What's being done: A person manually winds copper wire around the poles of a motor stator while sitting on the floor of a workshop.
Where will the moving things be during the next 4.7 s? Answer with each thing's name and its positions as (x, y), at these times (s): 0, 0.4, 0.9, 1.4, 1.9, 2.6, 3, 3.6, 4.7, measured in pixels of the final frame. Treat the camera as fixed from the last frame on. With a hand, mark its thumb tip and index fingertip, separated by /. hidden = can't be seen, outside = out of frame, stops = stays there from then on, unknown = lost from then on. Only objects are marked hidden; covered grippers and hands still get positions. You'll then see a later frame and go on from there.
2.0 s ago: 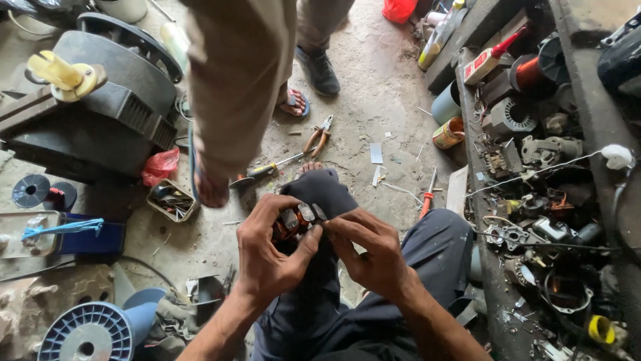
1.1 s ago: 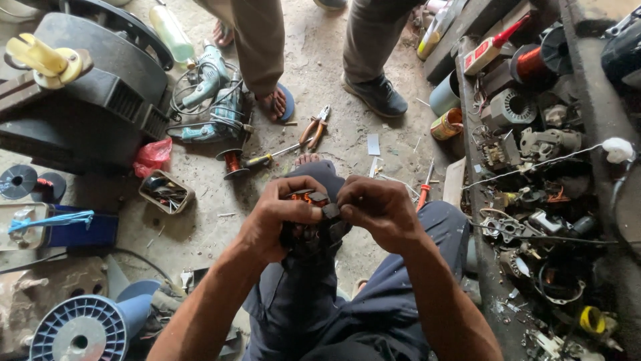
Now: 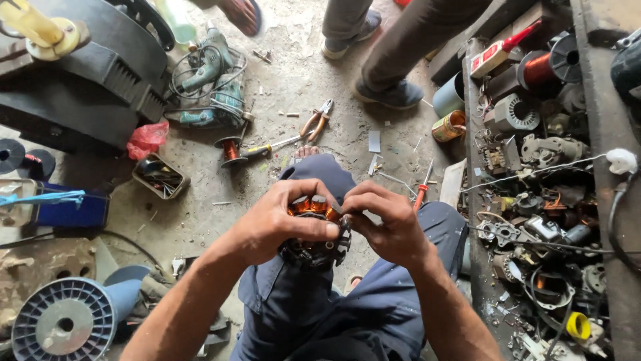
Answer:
motor stator with copper windings: (314, 231) (320, 218) (321, 197) (317, 198) (305, 195) (309, 220) (312, 232) (311, 240) (310, 202)
left hand: (340, 231)/(336, 214) (339, 241)/(334, 194) (340, 207)/(338, 164) (336, 205)/(332, 174) (326, 207)/(310, 174) (320, 212)/(320, 199) (323, 219)/(327, 209) (335, 248)/(330, 222) (332, 207)/(328, 172)
right hand: (344, 211)/(340, 211) (347, 203)/(343, 204) (349, 199)/(346, 196) (346, 202)/(338, 197) (339, 203)/(331, 198) (345, 217)/(343, 214) (338, 215)/(337, 215) (344, 220)/(337, 221) (344, 207)/(334, 203)

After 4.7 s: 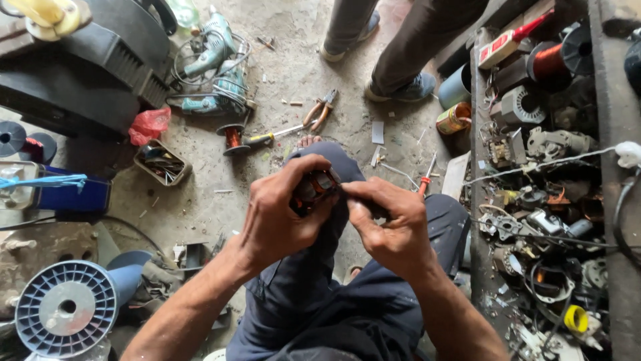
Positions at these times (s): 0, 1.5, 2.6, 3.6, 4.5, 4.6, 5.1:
motor stator with copper windings: (314, 192) (326, 198) (387, 187) (389, 140) (376, 169) (375, 170) (361, 160)
left hand: (335, 198)/(332, 162) (345, 185)/(341, 173) (413, 197)/(409, 174) (401, 159)/(413, 100) (381, 192)/(398, 122) (388, 196)/(397, 139) (388, 174)/(378, 142)
right hand: (348, 198)/(337, 193) (368, 200)/(365, 192) (418, 175)/(418, 176) (420, 151)/(415, 146) (409, 201)/(402, 180) (410, 205)/(406, 184) (396, 181)/(390, 176)

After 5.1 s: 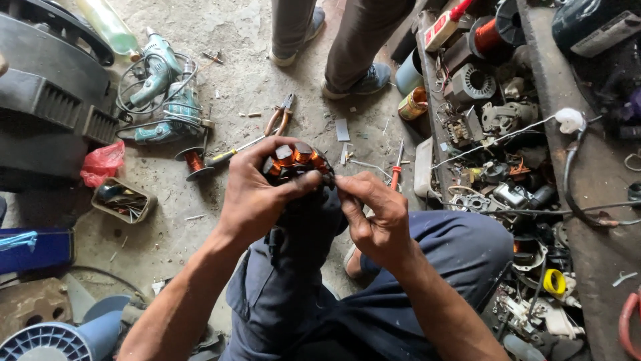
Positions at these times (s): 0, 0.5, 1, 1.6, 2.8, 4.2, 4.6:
motor stator with copper windings: (299, 171) (291, 191) (300, 208) (285, 192) (294, 224) (286, 202) (293, 231)
left hand: (328, 181)/(313, 150) (315, 198)/(312, 167) (319, 233)/(320, 187) (316, 205)/(306, 169) (316, 255)/(318, 213) (320, 221)/(304, 188) (319, 260)/(311, 224)
right hand: (337, 186)/(329, 183) (330, 198)/(329, 193) (335, 195)/(332, 198) (332, 207)/(321, 203) (329, 210)/(323, 214) (329, 224)/(323, 218) (326, 233)/(328, 234)

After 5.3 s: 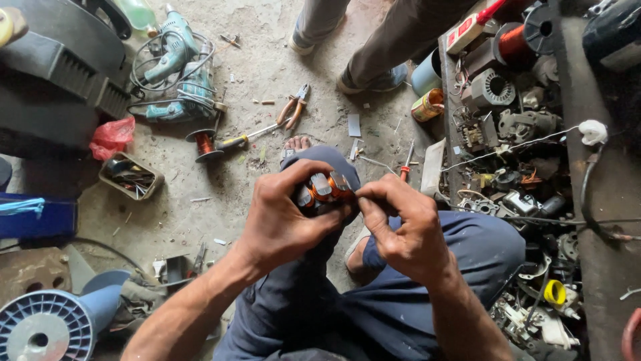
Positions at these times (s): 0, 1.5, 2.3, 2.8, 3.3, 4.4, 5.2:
motor stator with copper windings: (324, 193) (325, 211) (330, 194) (332, 189) (337, 196) stops
left hand: (351, 209)/(345, 178) (349, 237)/(343, 203) (348, 217)/(343, 183) (352, 214)/(345, 177) (365, 210)/(356, 179) (363, 219)/(362, 189) (356, 213)/(355, 183)
right hand: (360, 198)/(356, 199) (354, 213)/(354, 218) (373, 218)/(365, 207) (376, 226)/(369, 212) (365, 210)/(366, 206) (376, 206)/(372, 208) (374, 232)/(373, 219)

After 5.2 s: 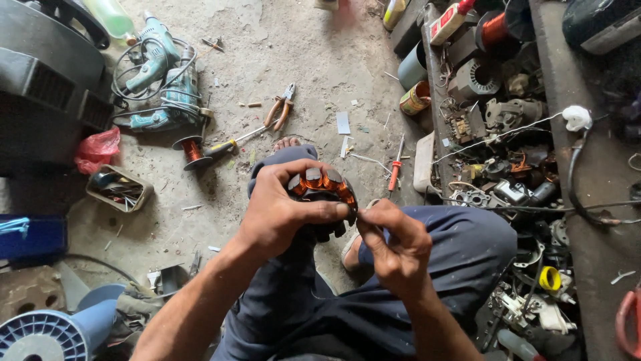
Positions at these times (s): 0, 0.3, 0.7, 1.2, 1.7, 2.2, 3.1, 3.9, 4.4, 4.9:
motor stator with copper windings: (322, 198) (325, 204) (331, 207) (333, 202) (330, 197) (322, 202) (329, 206) (326, 166) (320, 176) (325, 192)
left hand: (341, 216)/(338, 185) (349, 229)/(344, 195) (350, 236)/(349, 204) (351, 233)/(351, 200) (349, 222)/(344, 182) (340, 220)/(336, 187) (347, 235)/(349, 200) (355, 183)/(347, 152) (352, 195)/(337, 161) (350, 225)/(348, 188)
right hand: (362, 232)/(359, 220) (353, 217)/(354, 213) (365, 198)/(365, 197) (365, 198)/(368, 198) (377, 229)/(367, 213) (360, 232)/(360, 226) (360, 194)/(360, 194) (368, 189)/(358, 184) (358, 198)/(353, 194) (355, 200)/(354, 197)

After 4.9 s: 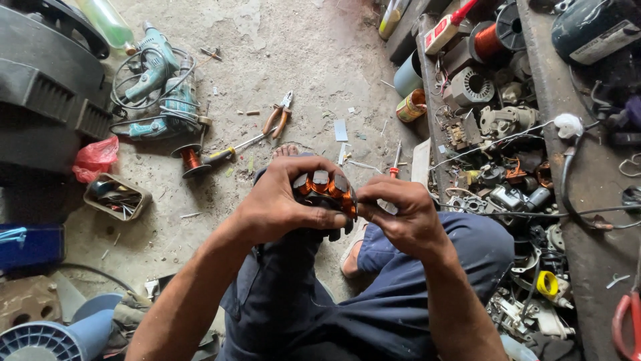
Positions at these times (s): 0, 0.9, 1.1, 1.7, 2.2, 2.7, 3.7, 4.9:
left hand: (348, 231)/(346, 195) (358, 222)/(355, 188) (352, 216)/(351, 180) (344, 215)/(342, 181) (345, 221)/(344, 188) (345, 234)/(343, 199) (352, 217)/(352, 186) (357, 214)/(347, 182)
right hand: (353, 206)/(353, 203) (370, 198)/(367, 202) (382, 220)/(370, 205) (368, 232)/(360, 220) (352, 219)/(352, 214) (354, 204)/(353, 201) (366, 205)/(358, 204) (376, 201)/(363, 202)

